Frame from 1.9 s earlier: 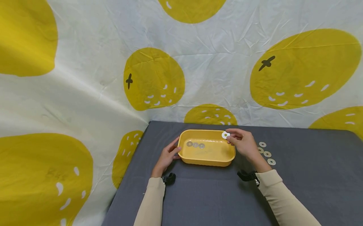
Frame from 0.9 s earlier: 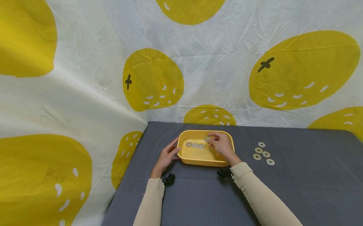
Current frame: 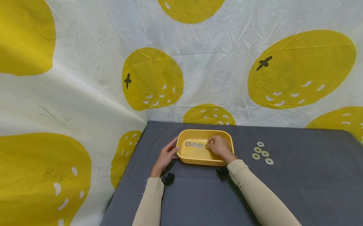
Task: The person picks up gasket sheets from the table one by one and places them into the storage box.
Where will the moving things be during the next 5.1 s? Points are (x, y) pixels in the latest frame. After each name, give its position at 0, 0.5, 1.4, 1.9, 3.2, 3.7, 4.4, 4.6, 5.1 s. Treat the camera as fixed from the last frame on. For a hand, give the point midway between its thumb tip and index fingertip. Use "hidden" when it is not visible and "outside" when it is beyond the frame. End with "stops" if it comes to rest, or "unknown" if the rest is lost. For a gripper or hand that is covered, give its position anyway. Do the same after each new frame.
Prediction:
round metal washer gasket: (265, 154) (265, 154) (265, 154) (265, 154) (265, 152) (264, 147) (239, 142) (235, 141) (222, 136)
right hand: (211, 146) (211, 139) (267, 144) (271, 152) (268, 153) (267, 146) (244, 141) (240, 140) (227, 136)

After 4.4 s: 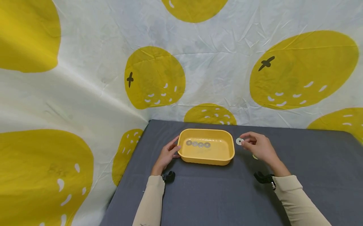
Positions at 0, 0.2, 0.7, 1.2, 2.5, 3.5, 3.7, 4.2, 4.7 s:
round metal washer gasket: (240, 141) (236, 140) (223, 135) (214, 137) (213, 145) stops
right hand: (245, 141) (240, 140) (228, 136) (218, 137) (216, 143) (217, 140) (218, 137) (248, 136) (276, 155)

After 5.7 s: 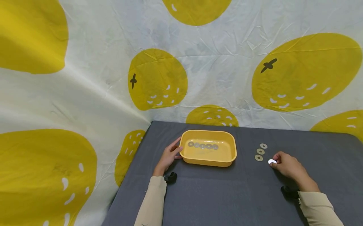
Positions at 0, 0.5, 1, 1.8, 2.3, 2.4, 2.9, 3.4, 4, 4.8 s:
round metal washer gasket: (272, 162) (272, 162) (268, 156) (248, 145) (228, 141) (223, 142) (205, 145) (195, 146) (194, 150) (191, 151)
right hand: (278, 163) (276, 162) (272, 155) (253, 145) (232, 141) (227, 142) (210, 144) (198, 146) (196, 148) (197, 142)

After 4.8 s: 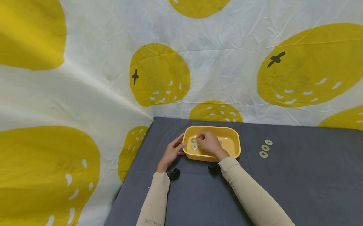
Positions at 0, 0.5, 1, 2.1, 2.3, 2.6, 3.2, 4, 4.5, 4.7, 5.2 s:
round metal washer gasket: (263, 154) (263, 154) (263, 154) (262, 155) (263, 155) (263, 154) (263, 153) (254, 143) (241, 143) (237, 143) (224, 144)
right hand: (200, 140) (225, 134) (259, 143) (268, 156) (269, 156) (267, 156) (264, 153) (257, 143) (245, 143) (240, 143) (227, 144)

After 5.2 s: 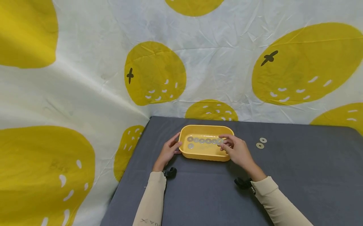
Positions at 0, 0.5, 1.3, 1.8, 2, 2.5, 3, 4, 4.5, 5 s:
round metal washer gasket: (220, 142) (207, 139) (201, 144) (200, 147) stops
right hand: (223, 141) (211, 138) (204, 143) (203, 147) (204, 147) (204, 140) (241, 129) (264, 146) (266, 148) (262, 148)

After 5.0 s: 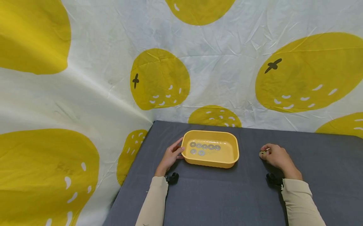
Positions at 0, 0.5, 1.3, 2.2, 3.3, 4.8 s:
round metal washer gasket: (263, 154) (261, 149) (253, 140) (234, 138) (212, 146) (209, 151)
right hand: (266, 154) (265, 149) (258, 140) (238, 138) (216, 146) (213, 151)

